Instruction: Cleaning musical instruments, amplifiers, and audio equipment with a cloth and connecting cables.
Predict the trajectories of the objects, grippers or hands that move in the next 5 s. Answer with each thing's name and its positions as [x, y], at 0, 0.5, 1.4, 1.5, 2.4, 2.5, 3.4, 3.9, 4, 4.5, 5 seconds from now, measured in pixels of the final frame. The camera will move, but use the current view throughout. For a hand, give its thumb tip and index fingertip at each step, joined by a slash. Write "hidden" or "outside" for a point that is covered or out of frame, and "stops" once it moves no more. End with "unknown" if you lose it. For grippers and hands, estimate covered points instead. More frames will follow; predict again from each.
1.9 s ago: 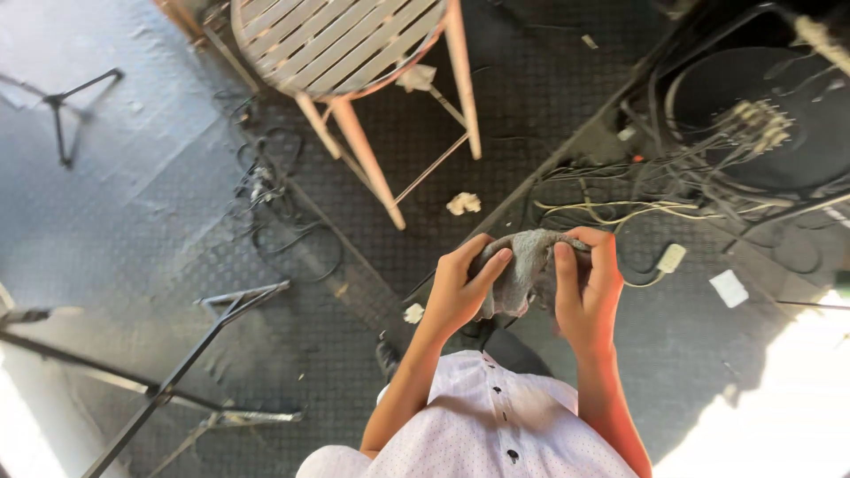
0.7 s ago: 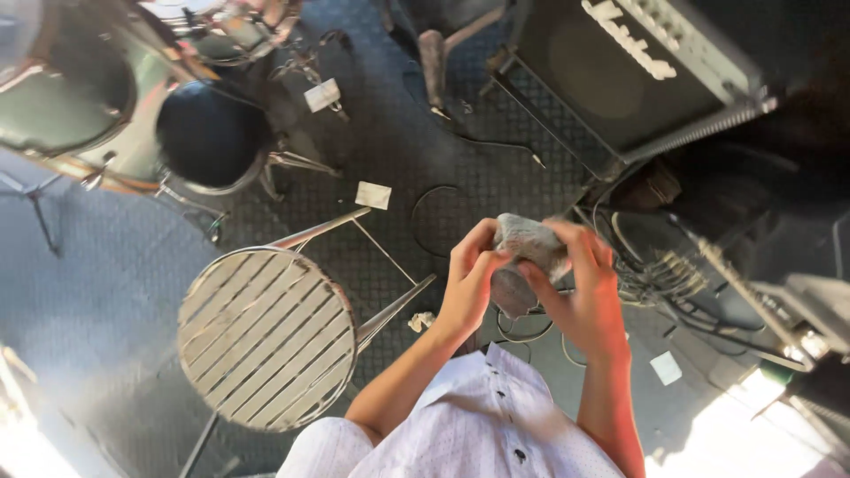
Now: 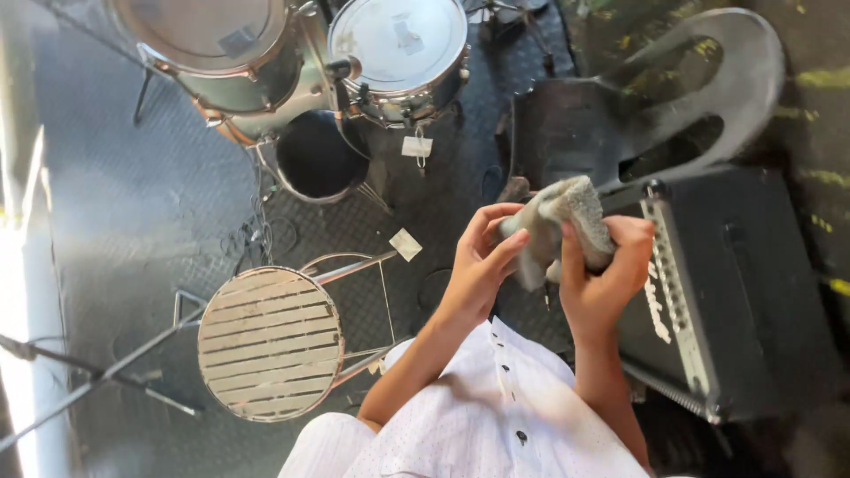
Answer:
grey cleaning cloth: [558, 223] [465, 86] outside outside outside outside [182, 14] outside [186, 37] [177, 43] outside
left hand: [521, 236]/[519, 212] [449, 64]/[454, 53] outside outside outside [206, 17]/[200, 16] [174, 15]/[162, 21] [173, 16]/[164, 20] [168, 24]/[160, 26] [168, 32]/[159, 37] [175, 5]/[162, 5]
right hand: [560, 229]/[595, 227] [472, 81]/[487, 23] outside outside outside outside [199, 15]/[182, 6] [171, 4]/outside [197, 40]/[183, 34] [190, 48]/[172, 35] [174, 4]/outside

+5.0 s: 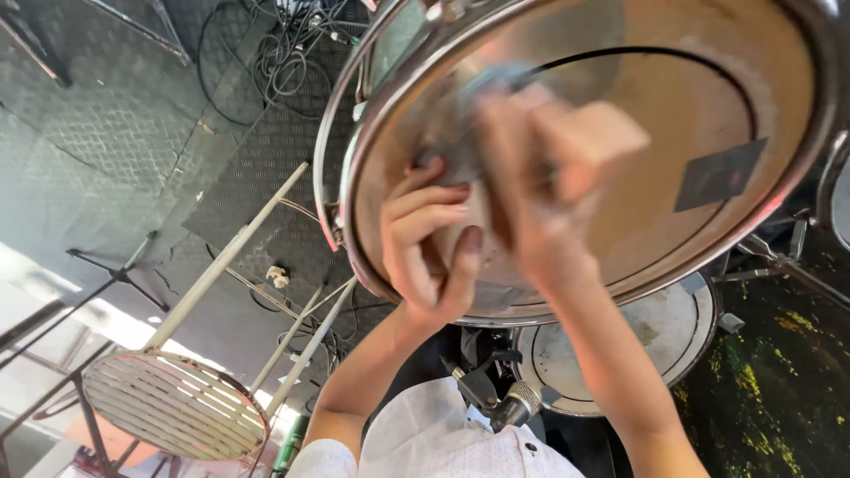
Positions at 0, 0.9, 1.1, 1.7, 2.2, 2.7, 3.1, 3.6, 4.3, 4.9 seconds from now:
grey cleaning cloth: [485, 100] [548, 152] [705, 178] [596, 181] [634, 157] [673, 132] [704, 112] [531, 268] [689, 350] outside
left hand: [474, 225]/[454, 209] [512, 224]/[486, 213] [518, 226]/[499, 216] [436, 279]/[426, 267] [476, 320]/[460, 301] [532, 292]/[519, 268] [673, 242]/[662, 213] [646, 238]/[642, 225] [698, 440]/[716, 409] outside
right hand: [489, 152]/[501, 111] [550, 209]/[545, 178] [677, 194]/[744, 165] [577, 193]/[618, 155] [494, 314]/[503, 316] [495, 318]/[481, 303] [695, 138]/[754, 84] [555, 291]/[556, 276] [686, 358]/[714, 330] outside

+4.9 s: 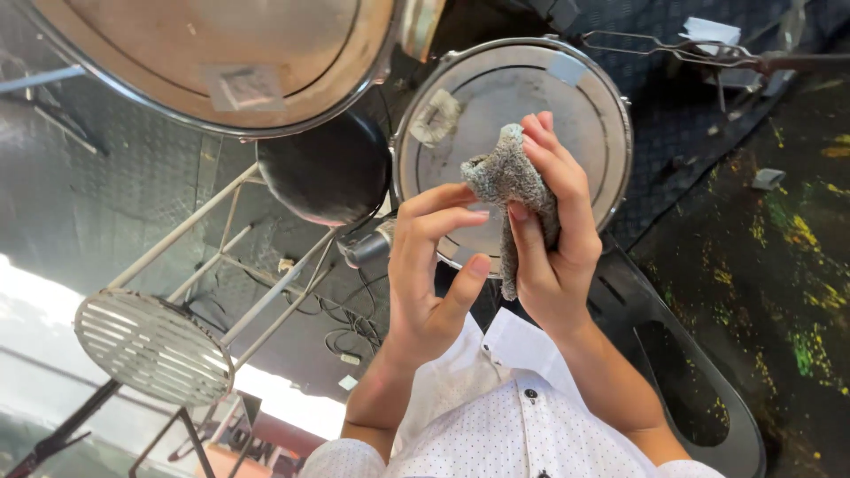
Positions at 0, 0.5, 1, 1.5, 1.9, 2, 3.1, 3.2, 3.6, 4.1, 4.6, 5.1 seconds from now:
grey cleaning cloth: [511, 186] [680, 369] outside outside [588, 304] [529, 268] [482, 194] [468, 171] [427, 171] [419, 126] [595, 92] [597, 103]
left hand: [487, 255]/[477, 214] [620, 363]/[625, 329] [798, 462]/[813, 421] [762, 435]/[759, 406] [520, 312]/[523, 293] [496, 287]/[501, 267] [449, 190]/[441, 168] [452, 193]/[443, 174] [428, 163]/[414, 143] [432, 157]/[408, 145] [534, 131]/[516, 108] [538, 137]/[532, 122]
right hand: [517, 199]/[528, 153] [670, 368]/[737, 344] outside outside [592, 312]/[608, 283] [535, 278]/[548, 247] [434, 217]/[427, 200] [478, 190]/[471, 167] [437, 189]/[429, 170] [438, 138]/[423, 114] [596, 104]/[603, 79] [597, 120]/[603, 93]

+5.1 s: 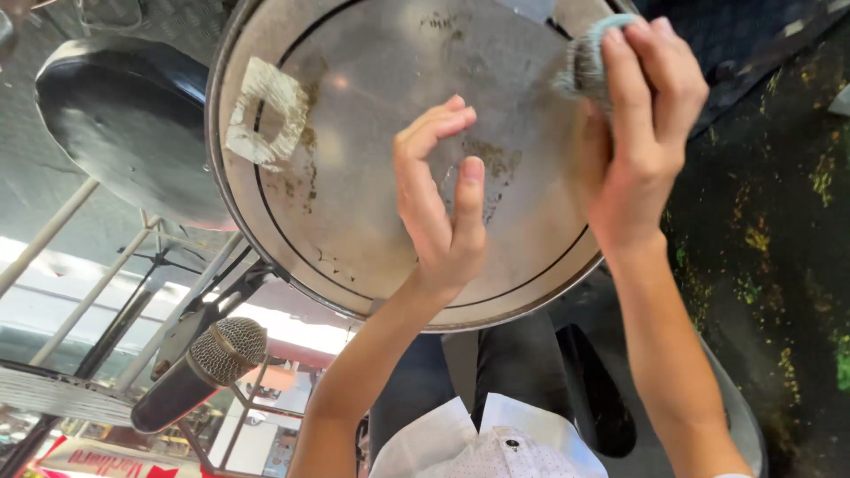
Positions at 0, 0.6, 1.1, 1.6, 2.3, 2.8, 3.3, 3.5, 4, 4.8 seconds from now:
grey cleaning cloth: [598, 60] [377, 248] hidden hidden [253, 379] [272, 365] [281, 348] [286, 341] [297, 320] [336, 277]
wired drum microphone with black clamp: [199, 372] [199, 372] [199, 372] [208, 362] [178, 376] [179, 370] [187, 360] [173, 363] [227, 349] [185, 358]
left hand: [470, 159]/[457, 130] [370, 297]/[372, 289] [310, 384]/[305, 382] [259, 339]/[250, 338] [215, 375]/[136, 384] [221, 328]/[200, 324] [231, 305]/[211, 308] [223, 347]/[190, 319] [198, 414]/[162, 326] [271, 342]/[273, 263]
right hand: [596, 93]/[611, 40] [370, 283]/[373, 267] [295, 335]/[292, 304] [250, 322]/[217, 299] [260, 370]/[239, 356] [268, 359]/[264, 332] [248, 296]/[256, 287] [240, 296]/[260, 253] [275, 294]/[286, 279] [294, 280]/[305, 284]

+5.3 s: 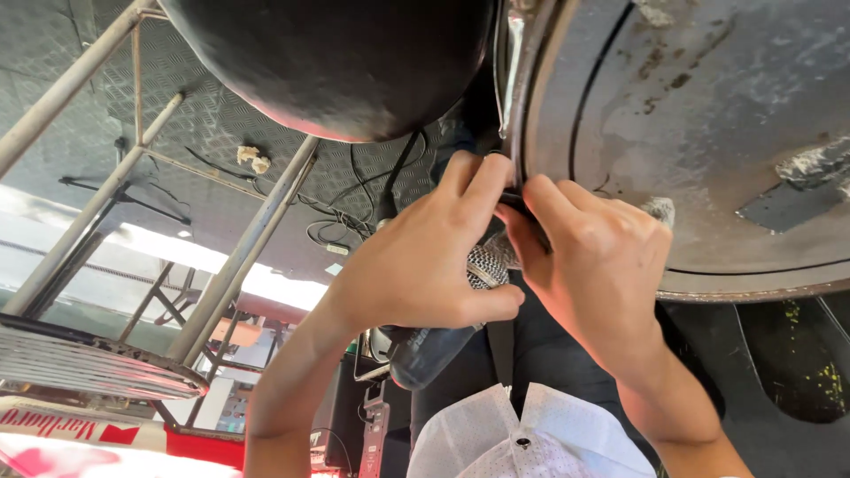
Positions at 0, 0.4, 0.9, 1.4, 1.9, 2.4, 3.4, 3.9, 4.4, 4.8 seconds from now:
grey cleaning cloth: [637, 216] [650, 254] [593, 268] [511, 316] outside outside outside outside outside outside
wired drum microphone with black clamp: [452, 319] [489, 304] [470, 292] [413, 340] outside outside outside outside outside outside
left hand: [508, 295]/[503, 184] [547, 303]/[578, 189] [545, 279]/[559, 168] [445, 354]/[476, 253] outside outside outside outside outside outside
right hand: [502, 212]/[544, 220] [568, 232]/[595, 249] [544, 229]/[582, 227] [477, 293]/[503, 254] outside outside outside outside outside outside

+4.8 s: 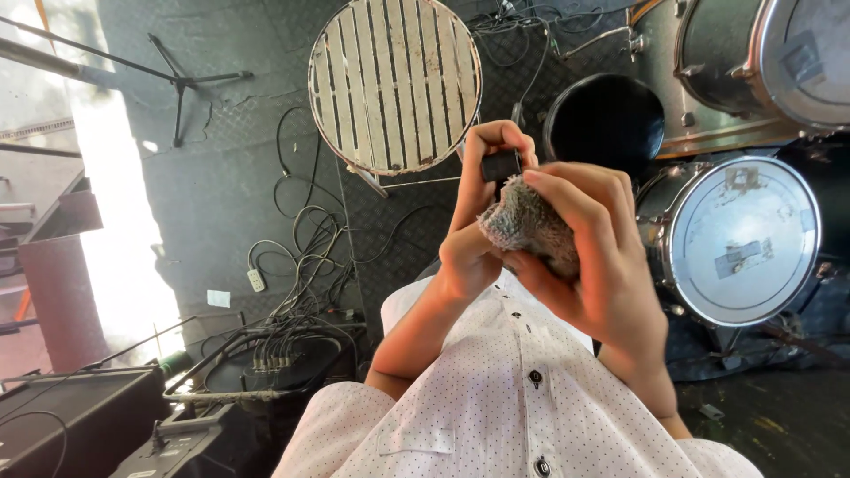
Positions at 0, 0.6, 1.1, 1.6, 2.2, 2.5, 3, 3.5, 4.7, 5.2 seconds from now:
grey cleaning cloth: [529, 226] [600, 151] [637, 90] [503, 86] [498, 76] [573, 56] outside outside outside outside
wired drum microphone with black clamp: [502, 179] [553, 169] [530, 112] [461, 85] [476, 59] [524, 47] outside outside outside outside
left hand: [509, 220]/[516, 144] [535, 168]/[551, 113] [506, 118]/[526, 57] [453, 86]/[453, 38] [499, 77]/[485, 31] [539, 54]/outside outside outside outside outside
right hand: [506, 242]/[539, 174] [560, 152]/[606, 96] [620, 105]/[617, 78] [471, 82]/[498, 57] [482, 78]/[497, 45] [554, 71]/[566, 29] [729, 38]/outside [700, 22]/outside outside outside

